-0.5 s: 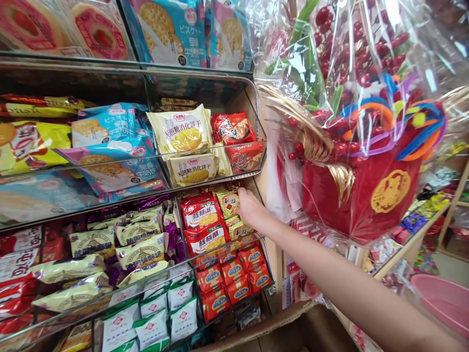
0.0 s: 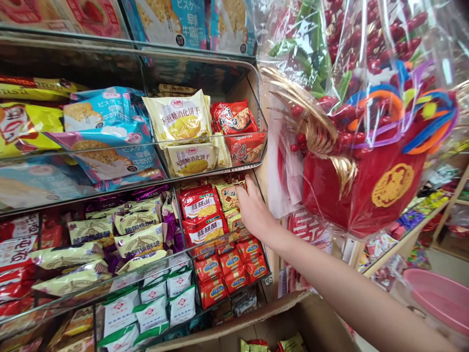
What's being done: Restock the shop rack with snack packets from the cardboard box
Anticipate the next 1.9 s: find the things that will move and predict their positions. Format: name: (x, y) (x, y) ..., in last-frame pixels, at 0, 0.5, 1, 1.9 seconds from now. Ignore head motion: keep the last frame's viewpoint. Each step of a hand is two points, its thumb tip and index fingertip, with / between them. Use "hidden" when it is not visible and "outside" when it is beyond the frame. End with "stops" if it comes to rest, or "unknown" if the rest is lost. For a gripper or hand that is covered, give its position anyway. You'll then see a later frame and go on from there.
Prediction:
yellow walnut cookie packet: hidden outside (251, 337) (254, 336)
right hand: (246, 202)/(234, 192) (255, 324)/(254, 321) (261, 283)/(268, 306) (276, 279)/(278, 305)

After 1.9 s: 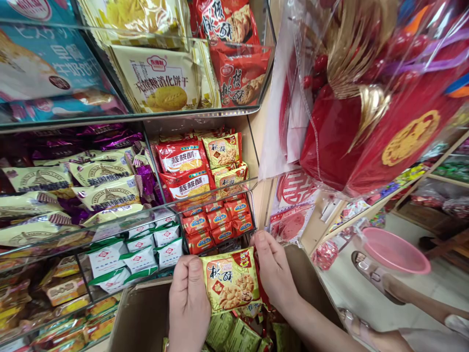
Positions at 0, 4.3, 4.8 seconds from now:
yellow walnut cookie packet: (231, 280) (220, 152) (220, 152)

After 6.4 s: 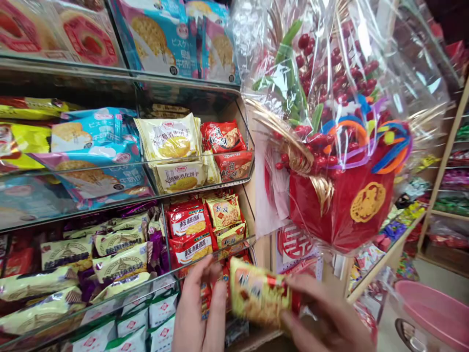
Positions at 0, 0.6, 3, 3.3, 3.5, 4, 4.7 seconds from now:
yellow walnut cookie packet: (260, 294) (230, 210) (228, 217) stops
left hand: (229, 271)/(223, 245) (228, 220)/(221, 201) unknown
right hand: (291, 294)/(289, 270) (248, 210)/(242, 213) unknown

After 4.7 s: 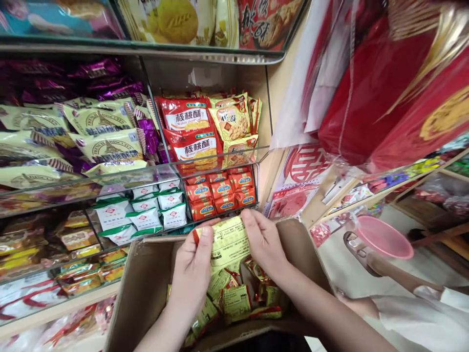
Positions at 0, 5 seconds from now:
right hand: (244, 212)/(243, 229) (156, 74)/(158, 70)

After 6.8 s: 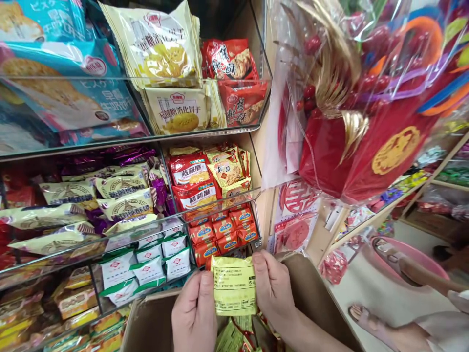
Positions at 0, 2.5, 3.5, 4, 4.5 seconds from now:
yellow walnut cookie packet: (234, 286) hidden hidden (182, 152) (182, 152)
right hand: (257, 256)/(258, 279) (180, 157)/(183, 160) (162, 146)/(165, 147) unknown

